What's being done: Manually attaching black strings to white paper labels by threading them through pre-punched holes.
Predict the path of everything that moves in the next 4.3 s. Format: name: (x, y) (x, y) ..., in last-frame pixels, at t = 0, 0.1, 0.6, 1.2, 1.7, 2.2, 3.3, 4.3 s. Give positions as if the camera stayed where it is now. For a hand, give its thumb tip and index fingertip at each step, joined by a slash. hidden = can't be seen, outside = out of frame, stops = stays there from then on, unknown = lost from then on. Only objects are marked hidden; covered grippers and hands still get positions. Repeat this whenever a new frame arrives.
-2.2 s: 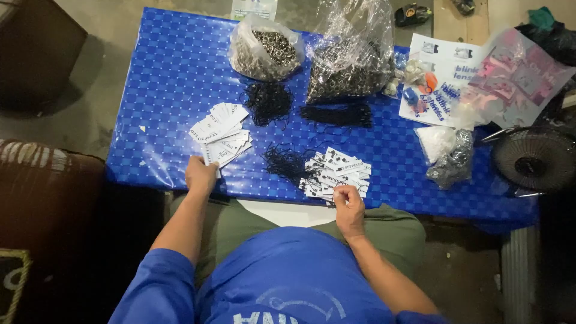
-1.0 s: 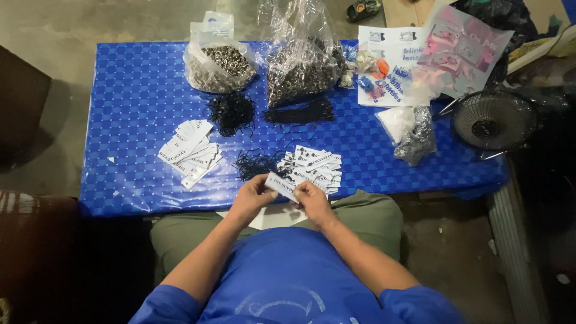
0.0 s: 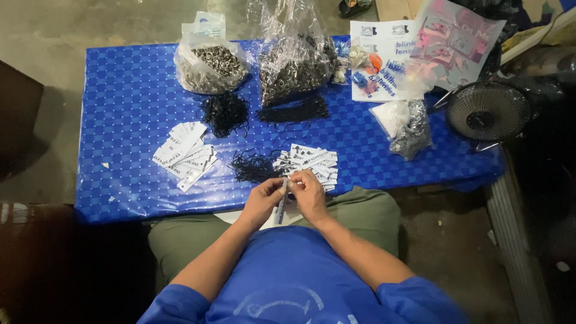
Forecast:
white printed paper label: (282, 202) (282, 202) (276, 210) (278, 211) (282, 211) (284, 209) (333, 168) (321, 161)
thin black string: (289, 183) (289, 183) (284, 187) (282, 188) (284, 188) (279, 190) (283, 182) (265, 169)
left hand: (286, 189)/(288, 180) (278, 183)/(287, 181) (281, 191)/(283, 191) (282, 192)/(284, 195) (281, 192)/(283, 194) (269, 188)/(272, 188) (244, 185)/(247, 184) (239, 173)/(242, 178)
right hand: (290, 183)/(293, 184) (289, 184)/(292, 185) (282, 192)/(287, 192) (284, 192)/(287, 193) (284, 188)/(289, 194) (294, 193)/(295, 191) (320, 178)/(326, 180) (309, 183)/(310, 185)

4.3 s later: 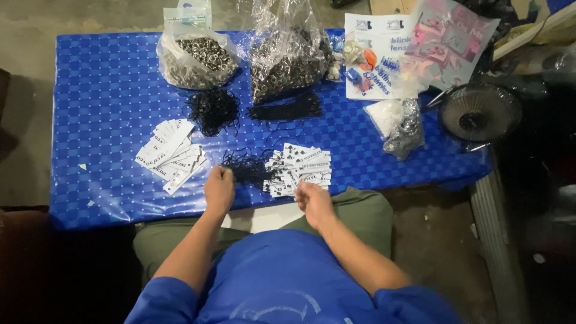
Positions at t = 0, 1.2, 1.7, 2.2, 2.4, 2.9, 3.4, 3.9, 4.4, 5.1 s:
thin black string: hidden (289, 129) (289, 129) (294, 131) (299, 133) (298, 140) (288, 163) (285, 193) (281, 196) (282, 206)
left hand: (229, 173)/(231, 177) (263, 203)/(240, 171) (265, 203)/(241, 172) (266, 203)/(242, 172) (265, 203)/(242, 171) (252, 191)/(225, 163) (272, 176)/(273, 175) (259, 196)/(253, 199) (277, 196)/(279, 183) (285, 202)/(280, 181)
right hand: (302, 183)/(302, 185) (296, 192)/(288, 152) (311, 138)/(307, 130) (308, 137)/(314, 138) (319, 129)/(320, 134) (309, 135)/(310, 140) (309, 160)/(310, 161) (312, 191)/(312, 191) (283, 200)/(282, 193) (281, 207)/(284, 211)

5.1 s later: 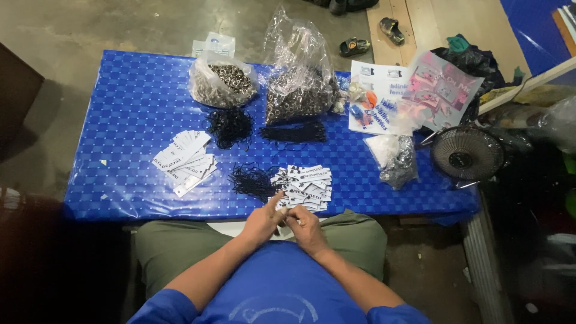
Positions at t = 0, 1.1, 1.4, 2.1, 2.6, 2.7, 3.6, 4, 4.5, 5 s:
white printed paper label: hidden hidden hidden hidden (185, 152) (183, 151) (274, 183) (274, 186) (267, 194) (270, 188)
thin black string: (285, 213) (313, 202) (319, 203) (312, 203) (310, 206) (309, 205) (286, 190) (284, 195) (282, 199) (289, 199)
left hand: (288, 211)/(284, 194) (202, 177)/(187, 157) (209, 170)/(191, 152) (189, 173)/(185, 173) (183, 160)/(179, 163) (185, 161)/(180, 162) (284, 190)/(284, 194) (280, 196)/(280, 199) (265, 184)/(277, 187) (264, 186)/(266, 175)
right hand: (283, 217)/(286, 221) (330, 199)/(329, 197) (340, 202)/(338, 201) (329, 203)/(327, 202) (324, 203)/(323, 205) (323, 201)/(321, 203) (287, 192)/(285, 195) (282, 197)/(283, 199) (283, 199)/(283, 203) (285, 199)/(286, 199)

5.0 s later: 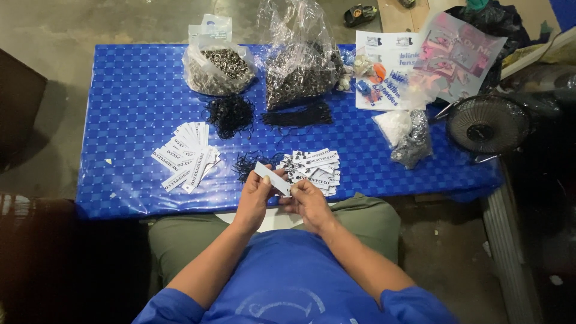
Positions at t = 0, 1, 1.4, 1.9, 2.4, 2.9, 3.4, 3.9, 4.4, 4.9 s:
white printed paper label: (274, 179) (290, 189) (274, 203) (279, 207) (282, 209) (280, 214) (282, 216) (281, 201) (311, 200) (318, 155)
thin black string: (293, 189) (304, 179) (290, 180) (289, 183) (287, 184) (280, 190) (279, 190) (270, 193) (266, 194) (273, 158)
left hand: (267, 178)/(269, 166) (277, 196)/(274, 180) (276, 189)/(285, 187) (285, 196)/(289, 189) (283, 194)/(288, 189) (278, 193)/(279, 196) (277, 193)/(279, 197) (266, 191)/(269, 193) (227, 188)/(232, 189) (237, 164)/(241, 167)
right hand: (290, 189)/(292, 189) (306, 181)/(304, 182) (291, 185)/(292, 190) (291, 185)/(293, 190) (288, 186)/(292, 190) (280, 193)/(285, 197) (281, 194)/(283, 200) (273, 212)/(270, 193) (309, 211)/(307, 195) (321, 161)/(317, 148)

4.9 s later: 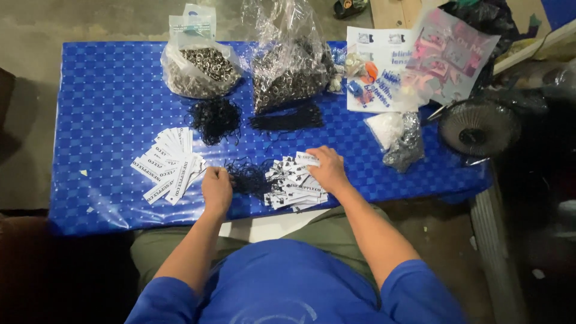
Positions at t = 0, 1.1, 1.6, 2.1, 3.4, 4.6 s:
thin black string: hidden hidden (301, 133) (306, 138) (313, 141) (286, 195)
left hand: (223, 173)/(227, 175) (255, 198)/(228, 175) (254, 198)/(229, 174) (254, 199)/(228, 174) (255, 199)/(228, 176) (284, 197)/(282, 196)
right hand: (311, 166)/(307, 152) (322, 127)/(323, 126) (324, 133)/(325, 129) (324, 139)/(323, 134) (331, 138)/(333, 138) (291, 195)/(289, 194)

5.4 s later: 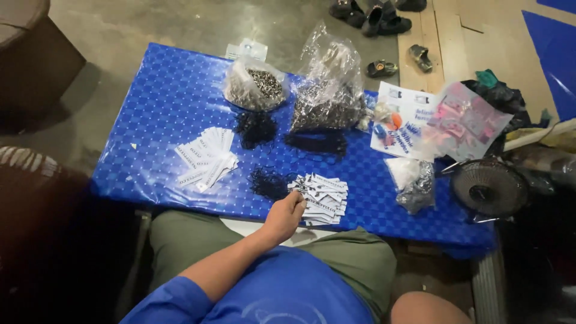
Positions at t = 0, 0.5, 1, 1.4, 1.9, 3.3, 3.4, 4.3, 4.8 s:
thin black string: (300, 193) (298, 195) (300, 194) (315, 212) (306, 219) (304, 212) (303, 216) (300, 219) (305, 212)
left hand: (303, 204)/(303, 206) (299, 204)/(301, 206) (302, 203)/(303, 207) (314, 216)/(303, 221) (300, 218)/(298, 219) (304, 210)/(296, 214) (300, 214)/(290, 218) (297, 219)/(282, 223) (297, 214)/(291, 217)

